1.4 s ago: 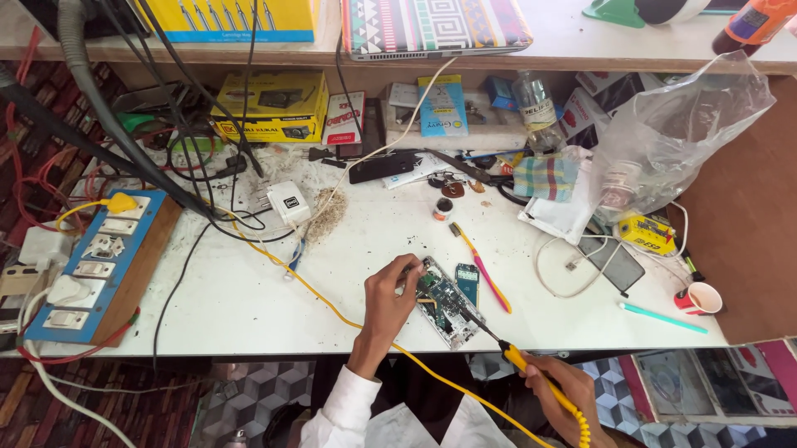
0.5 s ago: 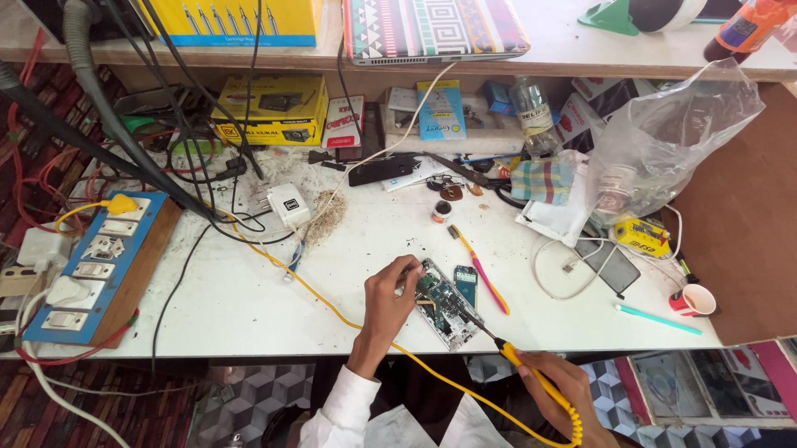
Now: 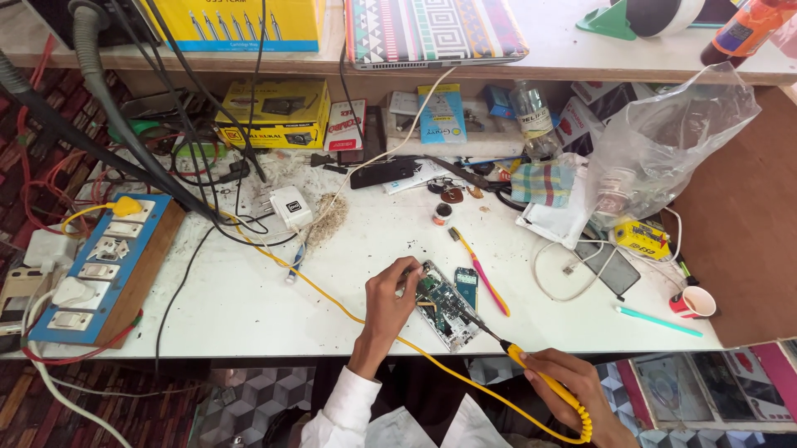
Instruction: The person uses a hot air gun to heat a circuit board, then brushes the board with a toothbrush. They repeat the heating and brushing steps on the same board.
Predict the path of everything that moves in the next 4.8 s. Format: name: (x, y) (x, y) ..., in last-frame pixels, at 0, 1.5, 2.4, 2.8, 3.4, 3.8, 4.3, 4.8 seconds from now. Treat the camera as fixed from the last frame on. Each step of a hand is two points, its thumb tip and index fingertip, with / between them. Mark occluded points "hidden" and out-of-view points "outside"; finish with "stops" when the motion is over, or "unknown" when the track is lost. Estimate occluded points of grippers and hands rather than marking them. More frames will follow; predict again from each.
right hand: (529, 374)/(525, 358) (520, 371)/(516, 355) (517, 369)/(513, 351) (516, 371)/(511, 349) (514, 371)/(509, 350) (517, 372)/(511, 350) (513, 372)/(509, 349) (515, 366)/(512, 348)

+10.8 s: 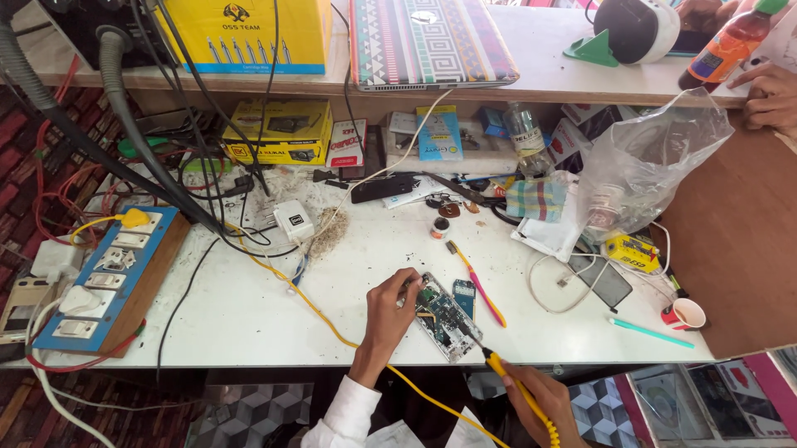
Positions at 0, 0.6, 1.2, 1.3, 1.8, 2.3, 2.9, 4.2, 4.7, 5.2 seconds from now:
left hand: (418, 282)/(420, 276) (418, 283)/(419, 277) (417, 283)/(419, 276) (417, 283)/(419, 277) (417, 282)/(419, 276) (391, 290)/(390, 281) (387, 291)/(386, 283) (406, 291)/(406, 283) stops

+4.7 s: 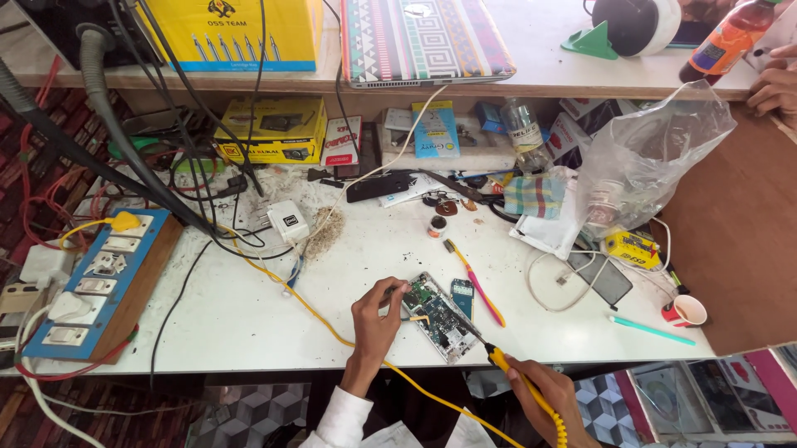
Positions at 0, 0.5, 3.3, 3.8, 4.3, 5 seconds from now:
small black and green screwdriver: (392, 296) (391, 297) (382, 334) (375, 338) (354, 318) (367, 300)
left hand: (403, 289)/(403, 281) (403, 286)/(403, 281) (382, 341)/(375, 347) (374, 349)/(367, 353) (364, 330)/(360, 330) (378, 314)/(377, 300)

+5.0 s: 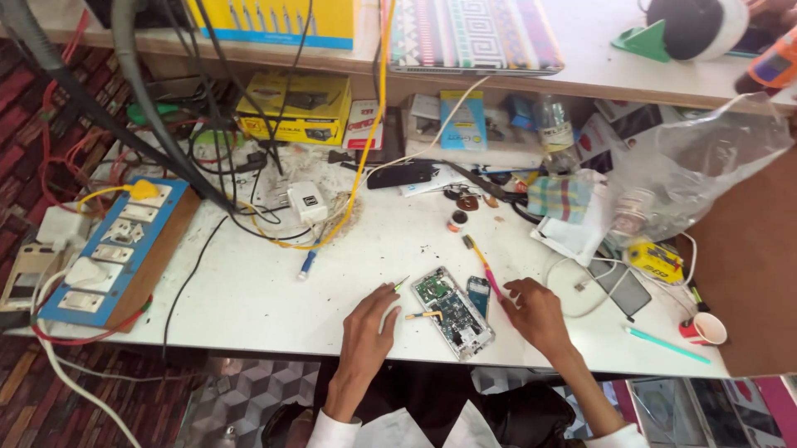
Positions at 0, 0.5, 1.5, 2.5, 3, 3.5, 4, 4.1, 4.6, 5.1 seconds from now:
pink and yellow toothbrush: (491, 277) (510, 273) (517, 334) (502, 348) (488, 347) (479, 324) (488, 333) (497, 330) (501, 339) (529, 323)
small black and green screwdriver: (386, 294) (386, 310) stops
left hand: (396, 308)/(395, 294) (452, 341)/(435, 304) (454, 329)/(444, 298) (455, 327)/(445, 291) (452, 327)/(445, 293) (452, 326)/(444, 289) (446, 317)/(447, 277) (448, 312)/(449, 283) (445, 306)/(448, 289) (447, 288)/(453, 277)
right hand: (503, 300)/(507, 288) (526, 290)/(525, 285) (539, 364)/(528, 341) (528, 392)/(511, 357) (511, 392)/(499, 353) (508, 383)/(494, 341) (507, 376)/(496, 339) (515, 367)/(505, 336) (528, 382)/(507, 343) (546, 352)/(538, 327)

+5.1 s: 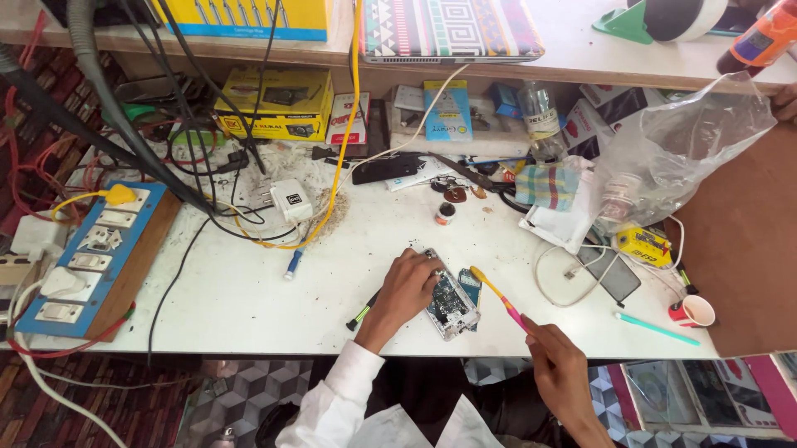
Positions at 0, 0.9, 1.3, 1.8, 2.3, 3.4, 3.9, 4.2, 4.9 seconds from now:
pink and yellow toothbrush: (513, 312) (518, 312) (517, 314) (517, 315) (520, 315) (488, 330) (476, 321) (480, 321) (468, 330)
left hand: (433, 281)/(438, 270) (435, 295)/(446, 276) (440, 299)/(439, 287) (446, 310)/(438, 287) (438, 331)/(444, 299) (426, 320)/(428, 307) (421, 331)/(429, 309) stops
right hand: (532, 341)/(524, 316) (536, 340)/(531, 317) (536, 341)/(530, 317) (536, 340)/(531, 318) (537, 342)/(532, 320) (509, 361)/(496, 329) (500, 368)/(486, 327) (503, 366)/(489, 325) (497, 374)/(481, 334)

